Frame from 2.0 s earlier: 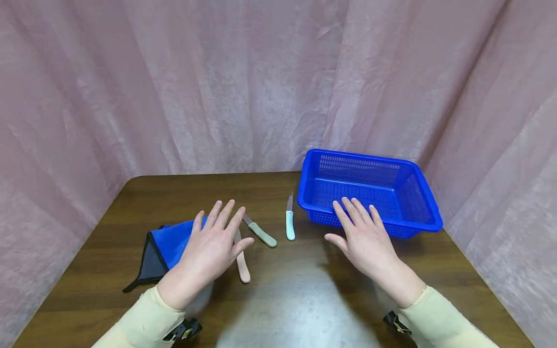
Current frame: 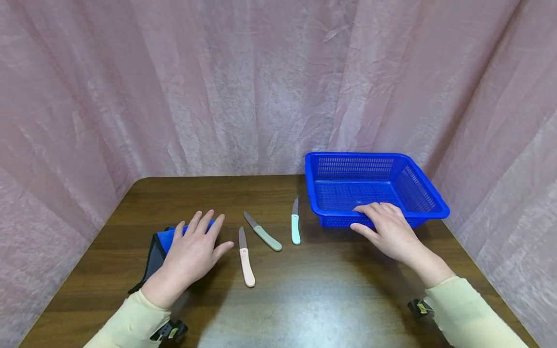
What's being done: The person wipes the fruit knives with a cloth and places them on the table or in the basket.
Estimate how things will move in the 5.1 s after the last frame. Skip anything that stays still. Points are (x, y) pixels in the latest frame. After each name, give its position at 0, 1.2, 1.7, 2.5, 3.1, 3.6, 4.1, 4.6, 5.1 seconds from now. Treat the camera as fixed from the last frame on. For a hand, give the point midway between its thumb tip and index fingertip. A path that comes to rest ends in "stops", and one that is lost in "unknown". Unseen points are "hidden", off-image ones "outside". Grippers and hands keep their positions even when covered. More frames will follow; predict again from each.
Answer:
blue cloth with black trim: (176, 253) (183, 251) (184, 251) (184, 252) (184, 251) (183, 252) (183, 252) (183, 250) (189, 247)
left hand: (225, 229) (211, 235) (210, 235) (209, 235) (209, 233) (209, 234) (209, 232) (206, 229) (213, 224)
right hand: (349, 218) (355, 211) (334, 216) (290, 247) (284, 237) (284, 229) (286, 226) (289, 215) (293, 222)

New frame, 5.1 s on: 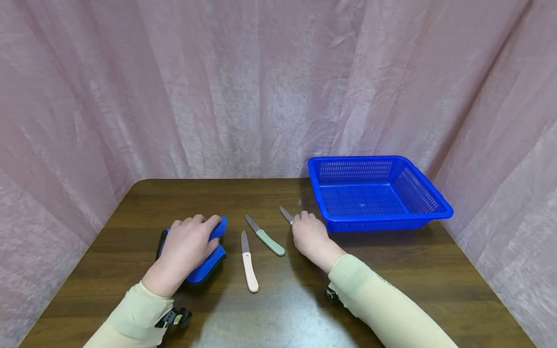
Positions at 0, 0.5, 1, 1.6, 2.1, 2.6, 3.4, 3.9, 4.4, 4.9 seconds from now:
blue cloth with black trim: (193, 250) (202, 247) (216, 241) (228, 237) (234, 237) (243, 239) (245, 245) (243, 245) stops
left hand: (216, 228) (225, 223) (238, 217) (249, 212) (256, 211) (267, 213) (272, 219) (270, 219) (268, 218) (266, 217)

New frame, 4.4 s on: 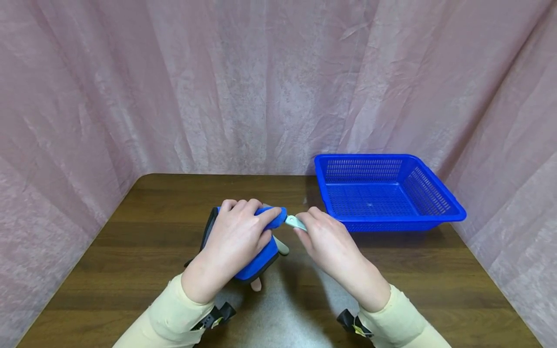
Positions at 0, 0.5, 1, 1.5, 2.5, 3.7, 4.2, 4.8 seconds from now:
blue cloth with black trim: (245, 243) (244, 241) (242, 238) (237, 236) (231, 232) (245, 239) (250, 245) (247, 245)
left hand: (273, 217) (271, 216) (266, 213) (262, 210) (255, 206) (269, 213) (277, 220) (273, 219)

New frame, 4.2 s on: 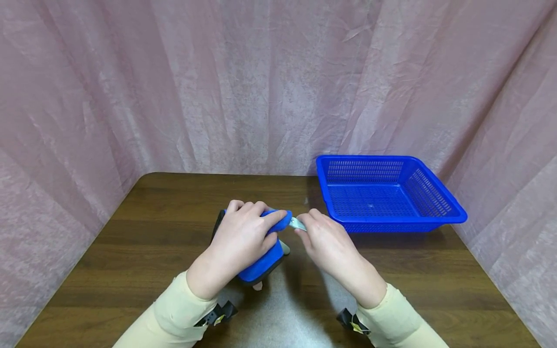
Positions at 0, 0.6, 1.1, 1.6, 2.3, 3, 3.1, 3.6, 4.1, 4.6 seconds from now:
blue cloth with black trim: (252, 245) (249, 244) (245, 242) (241, 238) (233, 234) (229, 230) (228, 229) (229, 227) stops
left hand: (279, 220) (275, 219) (272, 217) (266, 213) (258, 209) (252, 204) (251, 204) (252, 201) stops

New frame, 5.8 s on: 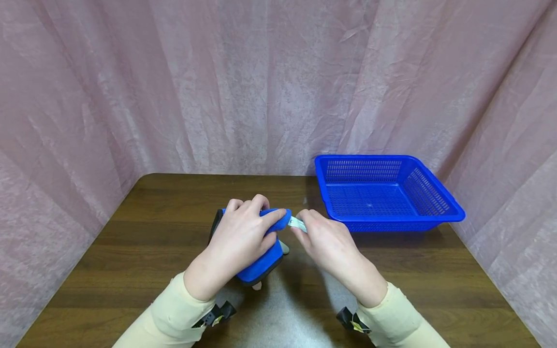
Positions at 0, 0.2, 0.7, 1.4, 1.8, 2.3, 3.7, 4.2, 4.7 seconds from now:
blue cloth with black trim: (251, 245) (250, 245) (245, 241) (238, 237) (234, 234) (230, 233) (247, 243) (242, 239) (238, 237)
left hand: (278, 219) (277, 219) (271, 216) (262, 210) (258, 209) (255, 207) (274, 217) (267, 214) (262, 211)

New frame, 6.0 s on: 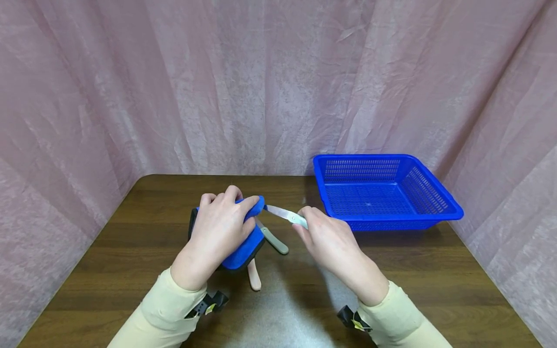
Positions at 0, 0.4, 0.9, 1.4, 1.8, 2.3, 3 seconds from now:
blue cloth with black trim: (229, 233) (228, 232) (233, 233) (231, 233) (230, 233) (226, 234) (218, 235)
fruit knife with light blue handle: (293, 217) (299, 214) (311, 206) (319, 200) (328, 191) (342, 184) (345, 184)
left hand: (253, 205) (252, 203) (255, 205) (254, 205) (253, 206) (249, 207) (241, 208)
right hand: (295, 223) (301, 221) (313, 212) (321, 206) (333, 203) (344, 191) (345, 192)

